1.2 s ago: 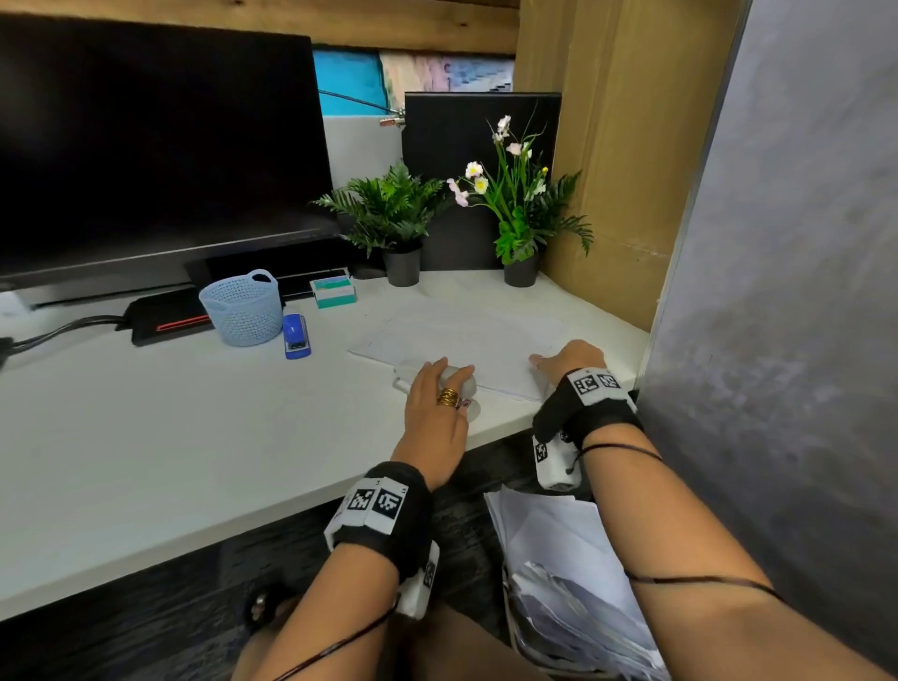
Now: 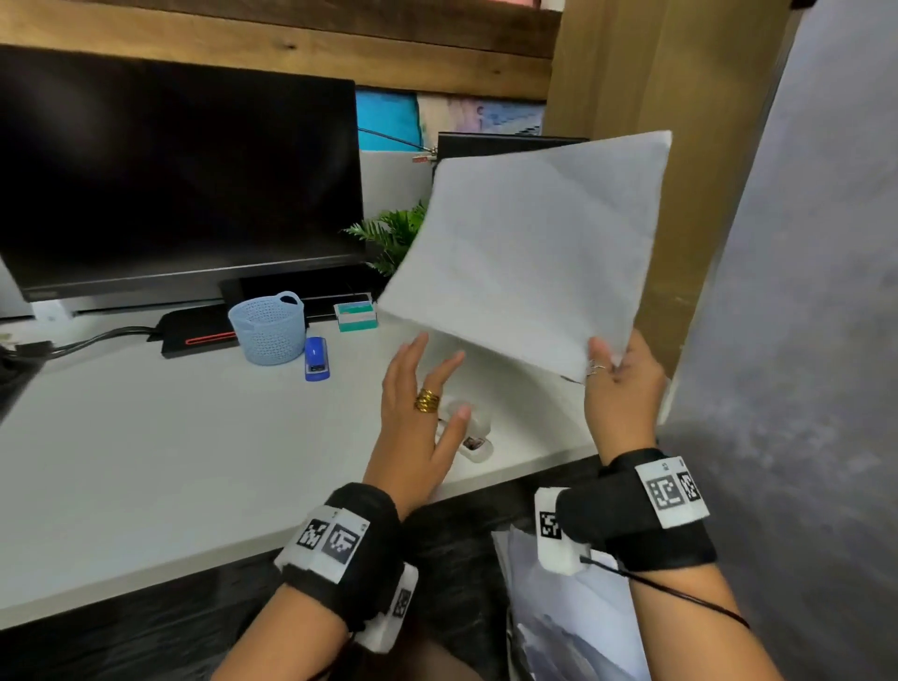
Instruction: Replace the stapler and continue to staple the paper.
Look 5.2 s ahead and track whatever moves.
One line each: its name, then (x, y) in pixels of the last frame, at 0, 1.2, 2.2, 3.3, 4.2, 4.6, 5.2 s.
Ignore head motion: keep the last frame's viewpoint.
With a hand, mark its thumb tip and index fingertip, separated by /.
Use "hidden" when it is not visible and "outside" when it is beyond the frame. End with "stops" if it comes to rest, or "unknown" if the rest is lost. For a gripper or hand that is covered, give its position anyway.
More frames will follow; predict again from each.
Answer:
white paper sheets: (533, 253) (358, 561) (371, 553) (372, 594) (417, 528) (432, 526) (475, 541)
white-grey stapler: (467, 433) (428, 405) (432, 386) (459, 401) (479, 413) stops
left hand: (466, 404)/(466, 354) (361, 421)/(354, 409) (399, 417)/(386, 426) (396, 448)/(388, 451) (397, 484)/(399, 483) (407, 480)/(412, 470) (462, 493)/(470, 493)
right hand: (596, 338)/(598, 318) (440, 420)/(453, 405) (423, 343)/(422, 371) (438, 379)/(456, 382) (460, 462)/(445, 466) (472, 453)/(457, 464) (512, 485)/(480, 473)

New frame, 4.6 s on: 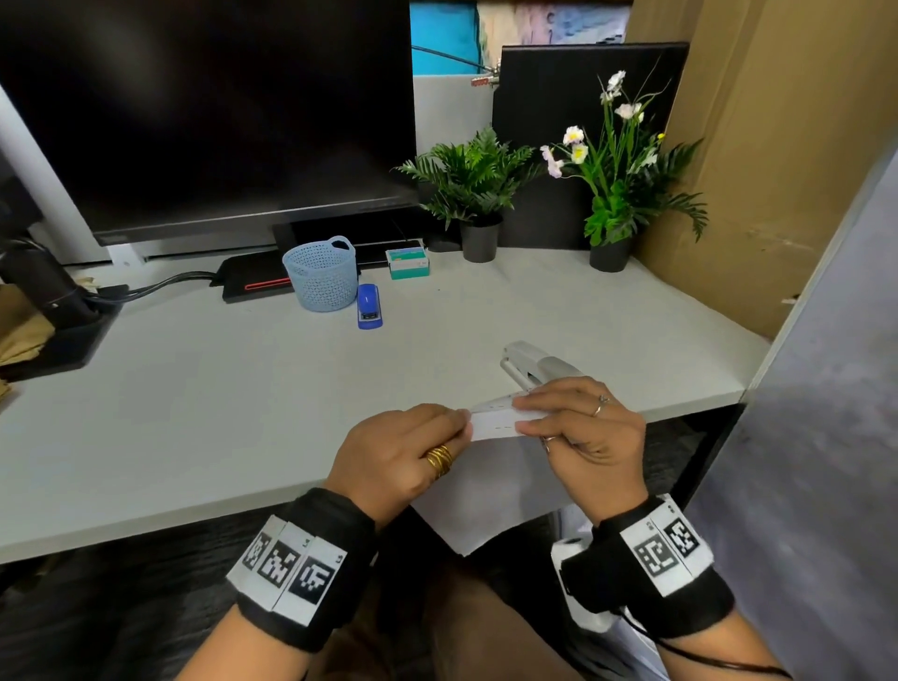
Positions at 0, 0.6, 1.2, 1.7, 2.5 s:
white paper sheets: (491, 484) (534, 501) (669, 510) (665, 515) (643, 566)
left hand: (465, 436)/(470, 426) (522, 451)/(530, 452) (587, 447)/(582, 407) (571, 417)/(559, 378) (564, 433)/(556, 375)
right hand: (535, 411)/(519, 422) (576, 446)/(541, 431) (770, 520)/(714, 493) (772, 514)/(730, 481) (717, 574)/(703, 570)

